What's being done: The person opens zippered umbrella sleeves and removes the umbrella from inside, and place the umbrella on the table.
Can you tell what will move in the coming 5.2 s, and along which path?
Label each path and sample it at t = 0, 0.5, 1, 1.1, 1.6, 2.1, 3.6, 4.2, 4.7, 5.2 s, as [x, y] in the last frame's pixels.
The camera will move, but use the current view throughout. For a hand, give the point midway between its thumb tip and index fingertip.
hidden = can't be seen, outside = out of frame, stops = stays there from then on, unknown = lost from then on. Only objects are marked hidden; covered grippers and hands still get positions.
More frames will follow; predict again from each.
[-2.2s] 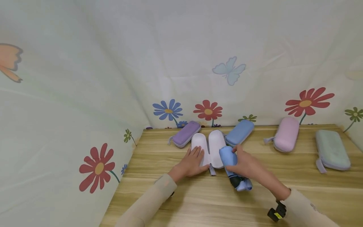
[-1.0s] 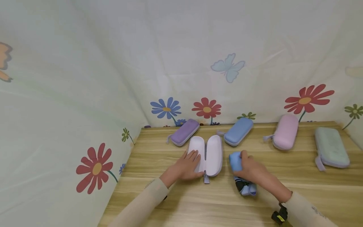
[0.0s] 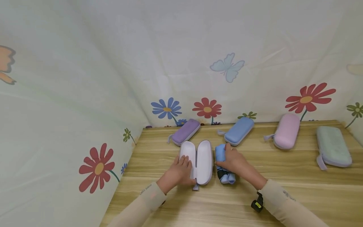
open white zippered case: [196, 163] [196, 162] [197, 157] [197, 157] [190, 160] [165, 167] [145, 140] stops
folded blue umbrella: [224, 164] [225, 165] [226, 164] [225, 164] [217, 167] [190, 174] [165, 139] stops
left hand: [189, 169] [201, 160] [216, 156] [217, 157] [211, 164] [186, 171] [163, 137] stops
right hand: [217, 154] [221, 149] [228, 142] [229, 141] [230, 140] [234, 139] [232, 141] stops

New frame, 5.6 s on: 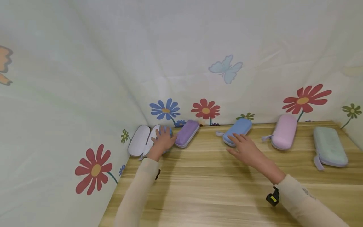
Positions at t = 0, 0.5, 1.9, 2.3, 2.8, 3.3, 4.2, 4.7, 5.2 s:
purple zippered case: [187, 134] [187, 133] [194, 142] [198, 149] [200, 153] [200, 153] [202, 151] [196, 151] [198, 149]
left hand: [169, 130] [186, 130] [195, 139] [199, 149] [201, 154] [197, 143] [198, 139] [200, 141] [197, 144]
right hand: [223, 142] [214, 140] [211, 140] [212, 141] [212, 140] [216, 140] stops

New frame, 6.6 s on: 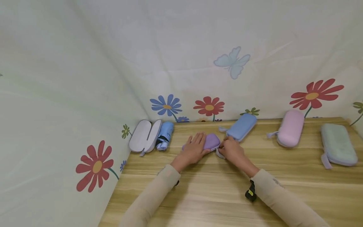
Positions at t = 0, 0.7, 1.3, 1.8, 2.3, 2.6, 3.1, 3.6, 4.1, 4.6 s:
purple zippered case: hidden [202, 145] [203, 146] [206, 151] [207, 145] [207, 144] [208, 144] [208, 144] [209, 145] [208, 149]
right hand: [214, 149] [216, 149] [219, 144] [221, 144] [216, 157] [210, 161] [212, 159] [215, 155] [215, 145] [217, 141]

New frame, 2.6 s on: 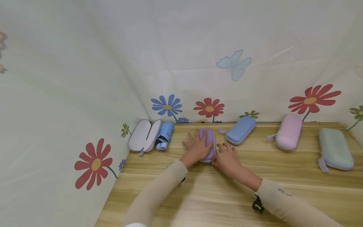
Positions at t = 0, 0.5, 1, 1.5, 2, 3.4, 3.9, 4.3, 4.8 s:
left hand: [205, 134] [206, 135] [206, 134] [207, 136] [209, 141] [208, 145] [208, 146] [207, 149] [204, 146]
right hand: [209, 162] [211, 160] [214, 155] [215, 146] [216, 142] [218, 150] [220, 148] stops

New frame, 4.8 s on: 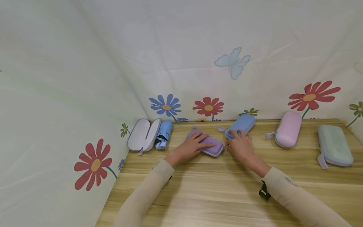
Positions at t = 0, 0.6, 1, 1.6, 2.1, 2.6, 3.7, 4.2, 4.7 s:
left hand: [204, 145] [199, 130] [200, 132] [201, 133] stops
right hand: [222, 146] [211, 155] [212, 153] [212, 150] [211, 146] [209, 141] [208, 137] [209, 136] [214, 132]

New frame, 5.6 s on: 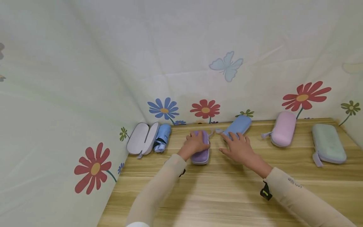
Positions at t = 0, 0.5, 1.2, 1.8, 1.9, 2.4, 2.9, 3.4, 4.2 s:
left hand: [201, 137] [202, 139] [202, 142] [204, 144] [204, 146] [201, 137] [200, 136] [202, 138] [186, 130]

